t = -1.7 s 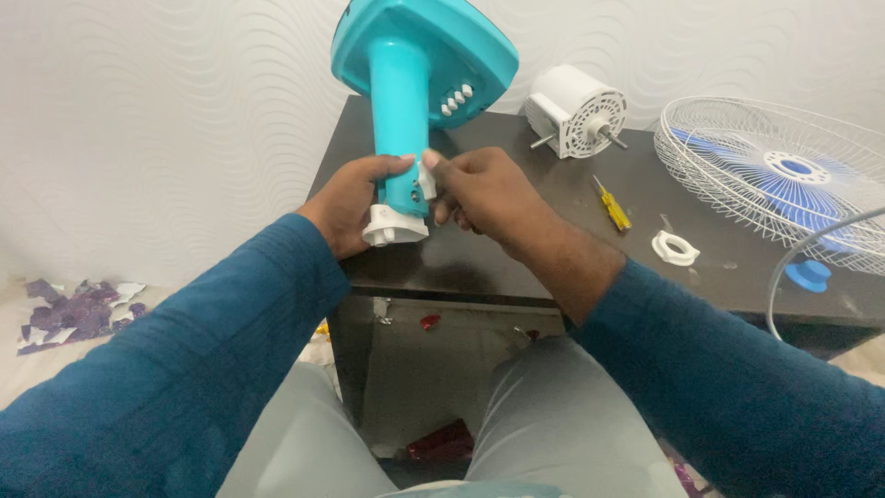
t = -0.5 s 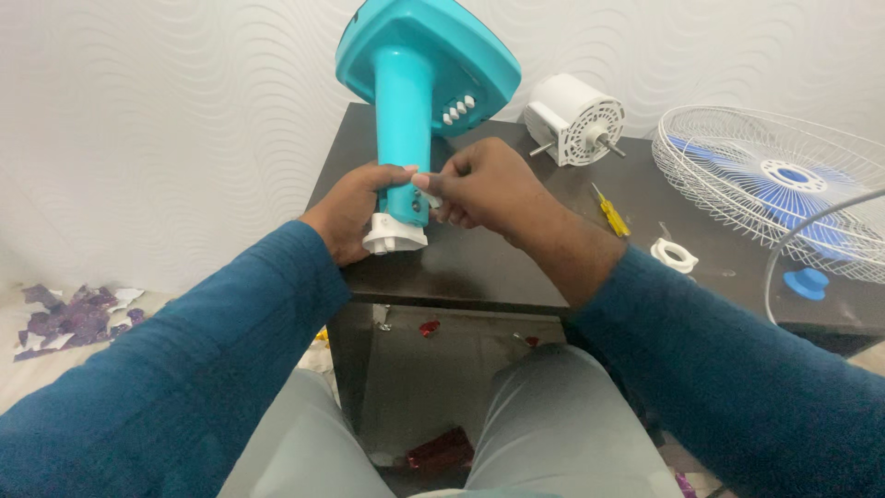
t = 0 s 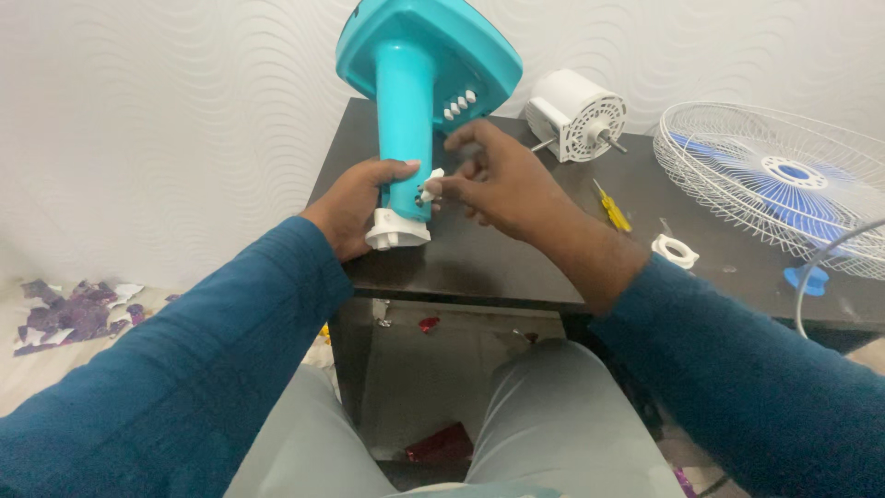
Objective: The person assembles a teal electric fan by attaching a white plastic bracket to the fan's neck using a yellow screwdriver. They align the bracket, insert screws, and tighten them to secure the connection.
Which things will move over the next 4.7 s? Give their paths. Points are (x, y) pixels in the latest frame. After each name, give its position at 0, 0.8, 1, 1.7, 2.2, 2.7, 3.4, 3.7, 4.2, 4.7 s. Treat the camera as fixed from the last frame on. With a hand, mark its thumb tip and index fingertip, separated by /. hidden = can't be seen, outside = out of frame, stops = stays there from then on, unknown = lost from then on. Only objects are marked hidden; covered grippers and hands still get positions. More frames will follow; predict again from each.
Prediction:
teal fan base with neck: (407, 89) (406, 92) (404, 88) (406, 88) (406, 87) (404, 88) (401, 85) (402, 86) (413, 88) (442, 73)
white plastic bracket: (397, 231) (396, 235) (395, 231) (397, 232) (396, 232) (394, 232) (395, 229) (393, 230) (395, 230) (395, 208)
left hand: (412, 165)/(428, 173) (413, 167)/(430, 173) (412, 163)/(429, 171) (411, 165)/(425, 167) (412, 166)/(420, 172) (409, 165)/(416, 170) (407, 157)/(424, 170) (394, 136)/(420, 164) (398, 134)/(425, 167) (414, 154)/(422, 137)
right hand: (436, 188)/(453, 155) (428, 169)/(431, 208) (431, 208)/(441, 169) (425, 166)/(446, 201) (436, 208)/(434, 167) (417, 193)/(448, 194) (434, 212)/(422, 156) (440, 209)/(425, 164) (423, 191)/(445, 187) (434, 174)/(462, 185)

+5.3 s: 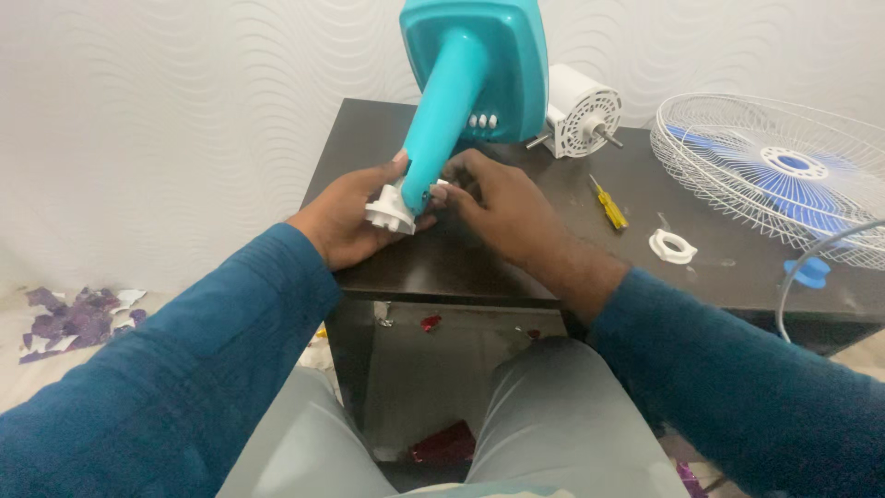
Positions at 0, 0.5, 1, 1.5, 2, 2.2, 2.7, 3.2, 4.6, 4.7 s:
teal fan base with neck: (454, 77) (453, 77) (446, 77) (433, 70) (432, 67) (434, 67) (390, 68) (415, 56) (431, 63) (439, 68)
white wing knob screw: (440, 188) (445, 195) hidden hidden hidden hidden (462, 170) (483, 154) (484, 178) (485, 185)
white plastic bracket: (391, 212) (392, 218) (402, 228) (405, 222) (412, 213) (417, 211) (444, 219) (465, 197) (456, 222) (456, 225)
left hand: (402, 155)/(424, 164) (407, 133)/(440, 159) (421, 126)/(431, 158) (407, 118)/(435, 152) (409, 114)/(435, 144) (412, 114)/(443, 145) (416, 131)/(428, 139) (453, 102)/(454, 122) (449, 107)/(451, 133) (448, 108)/(461, 140)
right hand: (437, 191)/(449, 178) (394, 248)/(432, 142) (397, 249)/(435, 162) (398, 239)/(433, 160) (409, 227)/(436, 156) (416, 224)/(439, 153) (430, 238)/(446, 187) (450, 202)/(478, 171) (473, 207)/(495, 166) (495, 197)/(516, 164)

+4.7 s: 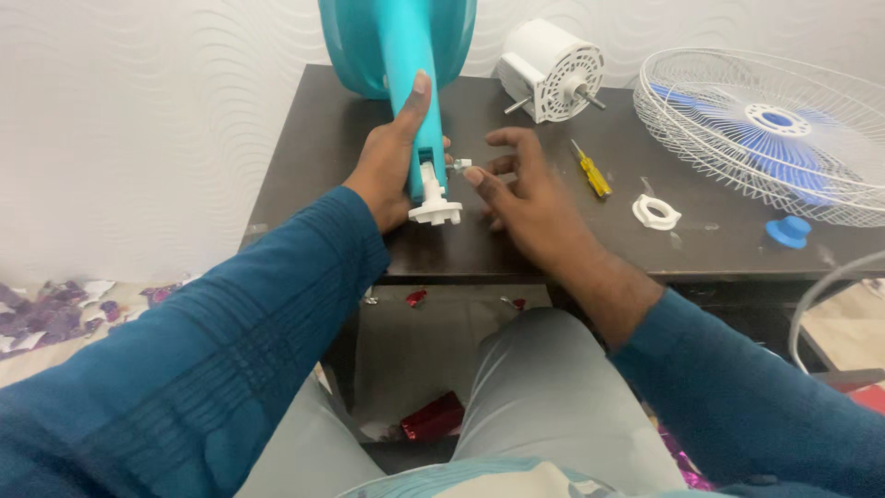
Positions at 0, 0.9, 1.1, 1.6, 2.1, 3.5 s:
teal fan base with neck: (407, 41) (415, 51) (424, 52) (412, 49) (418, 49) (425, 48)
white wing knob screw: (462, 165) (463, 183) (469, 185) (457, 176) stops
white plastic bracket: (434, 208) (443, 214) (439, 219) (426, 215) stops
left hand: (418, 83)/(436, 119) (434, 101)/(447, 137) (442, 104)/(453, 146) (421, 99)/(430, 133) (425, 101)/(440, 139) (424, 104)/(440, 137)
right hand: (472, 176)/(492, 141) (461, 156)/(469, 187) (459, 159)/(470, 193) (458, 194)/(468, 171) (460, 163)/(472, 191) (455, 176)/(476, 194)

